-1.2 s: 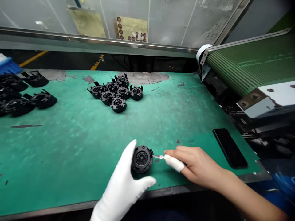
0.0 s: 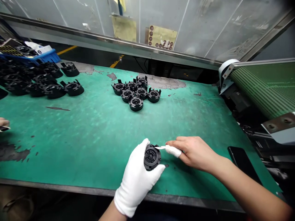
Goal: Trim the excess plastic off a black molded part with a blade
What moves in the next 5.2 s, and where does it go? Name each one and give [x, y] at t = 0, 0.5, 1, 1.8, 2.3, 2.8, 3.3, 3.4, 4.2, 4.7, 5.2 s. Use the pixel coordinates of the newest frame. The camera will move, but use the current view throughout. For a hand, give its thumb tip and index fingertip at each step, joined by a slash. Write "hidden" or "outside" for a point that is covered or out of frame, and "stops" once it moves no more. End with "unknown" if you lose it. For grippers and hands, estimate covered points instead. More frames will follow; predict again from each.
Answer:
round black molded plastic part: [152, 157] [151, 158] [146, 165] [147, 163] [147, 164] [147, 164] [147, 164] [147, 164] [149, 169] stops
small trimming knife: [165, 147] [181, 136] [164, 166] [161, 168] [160, 168] [161, 169] [161, 169] [161, 169] [160, 172] stops
left hand: [159, 163]/[147, 141] [156, 167]/[149, 140] [153, 173]/[142, 145] [157, 171]/[146, 148] [161, 175]/[146, 147] [159, 173]/[145, 148] [158, 173]/[146, 148] [158, 172]/[145, 148] [154, 183]/[149, 148] [156, 177]/[147, 150] [159, 178]/[146, 151]
right hand: [176, 151]/[165, 147] [193, 143]/[182, 137] [180, 175]/[164, 164] [177, 178]/[162, 163] [175, 179]/[161, 164] [175, 183]/[162, 166] [175, 183]/[162, 166] [175, 184]/[162, 166] [169, 178]/[160, 172] [170, 178]/[158, 170] [173, 179]/[161, 171]

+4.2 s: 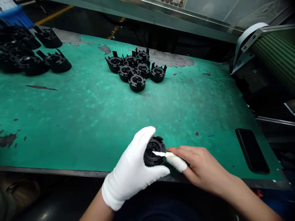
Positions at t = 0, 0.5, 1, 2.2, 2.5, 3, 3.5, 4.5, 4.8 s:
small trimming knife: [165, 154] [163, 153] [166, 154] [165, 158] [166, 153] [166, 153] [178, 144] [166, 140] [166, 144]
left hand: [160, 165]/[153, 129] [162, 159]/[151, 133] [165, 160]/[151, 133] [166, 161]/[151, 133] [166, 162]/[152, 134] [165, 162]/[152, 133] [164, 162]/[157, 157] [163, 161]/[152, 134] [164, 161]/[152, 135]
right hand: [177, 160]/[166, 154] [177, 159]/[163, 152] [180, 160]/[166, 153] [176, 170]/[168, 172] [179, 165]/[171, 167] [185, 165]/[179, 168] [189, 150]/[179, 147] [179, 142]/[168, 140] [180, 144]/[168, 142]

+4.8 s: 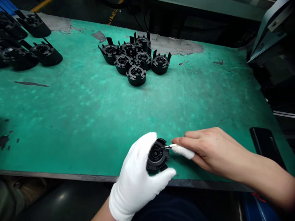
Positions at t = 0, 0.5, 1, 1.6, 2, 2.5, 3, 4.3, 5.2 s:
round black molded plastic part: [157, 156] [157, 155] [157, 156] [165, 154] [166, 154] [167, 154] [168, 154] [165, 151] [165, 151]
small trimming knife: [170, 147] [171, 150] [173, 158] [181, 132] [179, 167] [182, 152] [183, 158] [182, 154] [177, 149]
left hand: [167, 167]/[154, 138] [167, 168]/[154, 137] [168, 166]/[154, 137] [173, 190]/[154, 160] [177, 169]/[156, 134] [177, 168]/[161, 136] [179, 169]/[162, 138] [175, 163]/[157, 133] [177, 162]/[159, 135]
right hand: [186, 148]/[172, 145] [187, 155]/[181, 158] [195, 174]/[173, 157] [185, 148]/[177, 138] [183, 182]/[170, 156] [204, 166]/[183, 151] [205, 177]/[184, 157] [201, 169]/[182, 151] [194, 159]/[179, 145]

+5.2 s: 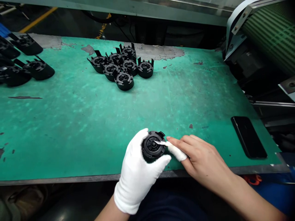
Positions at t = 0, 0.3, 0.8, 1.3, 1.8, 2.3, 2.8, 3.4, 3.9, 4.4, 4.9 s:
small trimming knife: [165, 144] [164, 143] [165, 137] [170, 148] [173, 148] [168, 147] [171, 143] [168, 159] [169, 158] [167, 156] [166, 159]
left hand: [164, 154]/[146, 132] [162, 153]/[147, 132] [165, 152]/[151, 134] [166, 151]/[149, 135] [160, 161]/[150, 129] [157, 157]/[154, 127] [160, 156]/[153, 129] [165, 160]/[149, 134] [165, 160]/[150, 135] [167, 160]/[153, 135] [168, 162]/[150, 134]
right hand: [180, 150]/[166, 139] [183, 150]/[167, 138] [180, 147]/[169, 136] [184, 155]/[172, 143] [187, 152]/[173, 145] [186, 148]/[169, 142] [186, 148]/[172, 141] [189, 172]/[166, 159] [188, 170]/[166, 157] [185, 169]/[166, 155] [189, 171]/[165, 159]

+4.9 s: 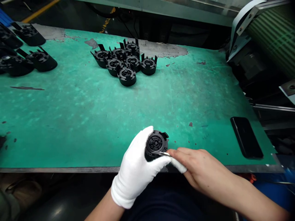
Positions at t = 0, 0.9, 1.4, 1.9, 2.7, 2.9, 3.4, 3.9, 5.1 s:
round black molded plastic part: [156, 145] [151, 150] [153, 149] [156, 151] [157, 151] [159, 151] [156, 150] [158, 148] [160, 148]
small trimming knife: [165, 154] [167, 153] [167, 145] [166, 147] [166, 146] [167, 143] [172, 152] [169, 156] [168, 154]
left hand: [167, 156]/[151, 130] [154, 158]/[147, 131] [156, 155]/[149, 132] [159, 153]/[150, 134] [161, 154]/[149, 135] [164, 153]/[151, 135] [159, 160]/[150, 130] [163, 157]/[155, 129] [164, 159]/[159, 129]
right hand: [187, 167]/[164, 155] [185, 158]/[167, 149] [184, 152]/[168, 141] [178, 155]/[167, 143] [179, 154]/[167, 142] [179, 151]/[168, 139] [188, 164]/[171, 152] [186, 168]/[167, 158] [188, 164]/[168, 153]

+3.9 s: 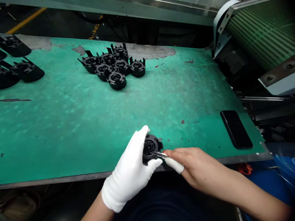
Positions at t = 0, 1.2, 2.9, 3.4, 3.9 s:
round black molded plastic part: [151, 149] [152, 149] [144, 148] [144, 151] [134, 145]
small trimming knife: [163, 155] [162, 153] [146, 176] [151, 160] [155, 146]
left hand: [157, 157]/[146, 130] [157, 159]/[150, 130] [156, 152]/[136, 134] [146, 156]/[135, 134] [144, 152]/[122, 127]
right hand: [180, 165]/[161, 157] [181, 162]/[162, 153] [149, 178]/[145, 199] unknown

